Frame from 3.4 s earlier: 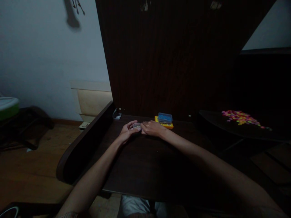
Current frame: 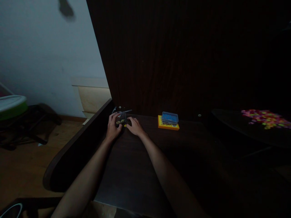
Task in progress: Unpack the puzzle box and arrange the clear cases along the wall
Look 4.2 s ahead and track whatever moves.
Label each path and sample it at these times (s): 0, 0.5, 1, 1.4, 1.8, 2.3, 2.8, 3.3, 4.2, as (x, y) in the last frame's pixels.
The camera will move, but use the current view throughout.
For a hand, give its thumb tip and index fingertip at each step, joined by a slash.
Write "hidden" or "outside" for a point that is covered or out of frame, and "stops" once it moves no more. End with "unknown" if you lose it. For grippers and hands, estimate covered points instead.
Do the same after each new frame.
clear plastic case with a glossy lid: (123, 116) (126, 119) (128, 119) (127, 119) (124, 116) (124, 114) (129, 114) stops
small pale yellow pieces: (122, 122) (125, 124) (127, 125) (127, 125) (127, 125) (127, 125) (127, 125) (128, 125) hidden
left hand: (120, 124)/(120, 115) (121, 126)/(124, 118) (121, 127)/(127, 120) (121, 126)/(127, 119) (120, 124)/(122, 116) (124, 121)/(119, 115) (123, 123)/(122, 120) (129, 128)/(128, 123) (133, 128)/(134, 124)
right hand: (127, 125)/(126, 120) (125, 128)/(124, 120) (126, 129)/(123, 120) (126, 129)/(124, 119) (126, 129)/(125, 119) (129, 122)/(128, 121) (131, 121)/(130, 123) (133, 120)/(132, 122) (149, 132)/(144, 130)

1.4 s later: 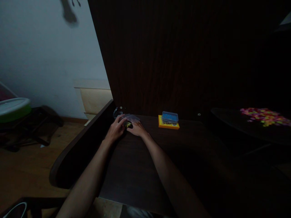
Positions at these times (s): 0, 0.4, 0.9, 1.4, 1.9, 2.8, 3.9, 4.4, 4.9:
clear hinged plastic case: (170, 116) (170, 116) (170, 116) (170, 116) (170, 116) (170, 116) (170, 116) (156, 129) (149, 139)
small blue pieces: (170, 117) (170, 117) (170, 117) (170, 117) (170, 117) (170, 117) (169, 116) (156, 129) (148, 139)
left hand: (123, 126)/(128, 119) (122, 123)/(123, 115) (126, 120)/(121, 115) (125, 123)/(124, 120) (131, 127)/(129, 123) (134, 128)/(135, 124) (133, 127)/(134, 127) (143, 135)/(141, 121) (151, 145)/(150, 132)
right hand: (128, 128)/(125, 119) (127, 128)/(126, 119) (130, 121)/(129, 121) (132, 121)/(131, 123) (134, 120)/(133, 121) (150, 131)/(145, 129) (170, 120)/(168, 113) (158, 134)/(156, 127) (152, 146)/(148, 136)

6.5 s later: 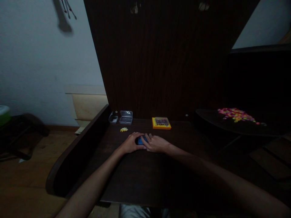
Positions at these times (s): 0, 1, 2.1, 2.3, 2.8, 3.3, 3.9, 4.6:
clear hinged plastic case: (143, 141) (143, 129) (135, 128) (134, 128) (131, 126) (131, 122) (134, 122) (134, 123)
small blue pieces: (141, 141) (139, 132) (130, 130) (129, 130) (127, 130) (129, 126) stops
left hand: (145, 149)/(146, 136) (136, 135)/(135, 121) (125, 129)/(125, 118) (123, 129)/(124, 119) (119, 121)/(121, 120) (122, 129)/(124, 125) (128, 132)/(129, 129) (128, 134)/(129, 132)
right hand: (145, 148)/(141, 138) (150, 119)/(148, 122) (134, 127)/(134, 131) (133, 128)/(132, 132) (132, 126)/(131, 129) (132, 121)/(132, 124) (137, 122)/(135, 123) (136, 123)/(134, 124)

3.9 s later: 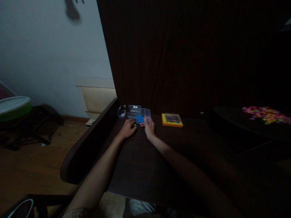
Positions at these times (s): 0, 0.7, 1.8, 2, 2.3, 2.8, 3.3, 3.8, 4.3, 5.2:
clear hinged plastic case: (143, 117) (143, 118) (135, 118) (135, 119) (135, 119) (133, 120) (134, 120) (134, 120) (142, 119) (149, 116)
small blue pieces: (140, 119) (139, 120) (134, 121) (134, 122) (133, 122) (133, 123) (134, 126) (134, 126) hidden hidden
right hand: (146, 117)/(144, 118) (145, 118)/(143, 119) (139, 121)/(137, 120) (138, 122)/(137, 119) (137, 122)/(136, 121) (136, 125)/(135, 121) (136, 125)/(135, 121) (136, 125)/(135, 120) (142, 119)/(141, 118) (151, 117)/(150, 120)

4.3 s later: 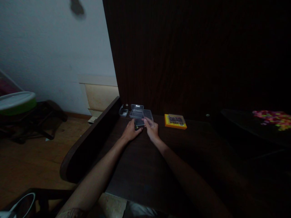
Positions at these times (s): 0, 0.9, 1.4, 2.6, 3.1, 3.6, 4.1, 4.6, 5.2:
clear hinged plastic case: (144, 119) (151, 116) (151, 116) (151, 114) stops
clear hinged plastic case: (176, 120) (176, 120) (176, 120) (176, 120) (175, 119) (174, 119) (176, 118) (170, 141) (168, 143)
left hand: (141, 129)/(139, 120) (139, 126)/(140, 126) (139, 126)/(140, 125) (140, 126)/(140, 124) (140, 128)/(139, 127) (140, 126)/(137, 128) (141, 126)/(137, 124) (138, 127)/(138, 124) (150, 141)/(151, 129)
right hand: (145, 119)/(143, 118) (154, 117)/(152, 120) (154, 117)/(155, 118) (151, 121)/(150, 120) (166, 119)/(164, 118) (177, 123)/(173, 114) (174, 122)/(174, 115) (168, 147)/(165, 135) (168, 148)/(163, 137)

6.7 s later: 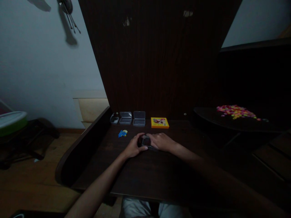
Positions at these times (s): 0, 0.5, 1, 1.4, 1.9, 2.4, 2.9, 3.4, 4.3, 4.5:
clear hinged plastic case: (146, 141) (147, 133) (139, 127) (135, 124) (130, 123) (129, 124) (125, 125) (125, 126) stops
small dark brown pieces: (146, 142) (146, 137) (136, 131) (131, 129) (127, 128) (126, 127) (123, 130) (123, 130) hidden hidden
left hand: (147, 148)/(145, 134) (139, 136)/(137, 127) (129, 128)/(128, 125) (126, 126)/(125, 122) (123, 124)/(122, 123) (126, 134)/(124, 123) (127, 133)/(124, 128) (128, 134)/(124, 128) stops
right hand: (151, 142)/(147, 137) (153, 121)/(152, 123) (139, 127)/(139, 131) (136, 125)/(135, 128) (130, 125)/(130, 126) (128, 124)/(130, 124) (126, 128)/(127, 127) (125, 129)/(126, 127) stops

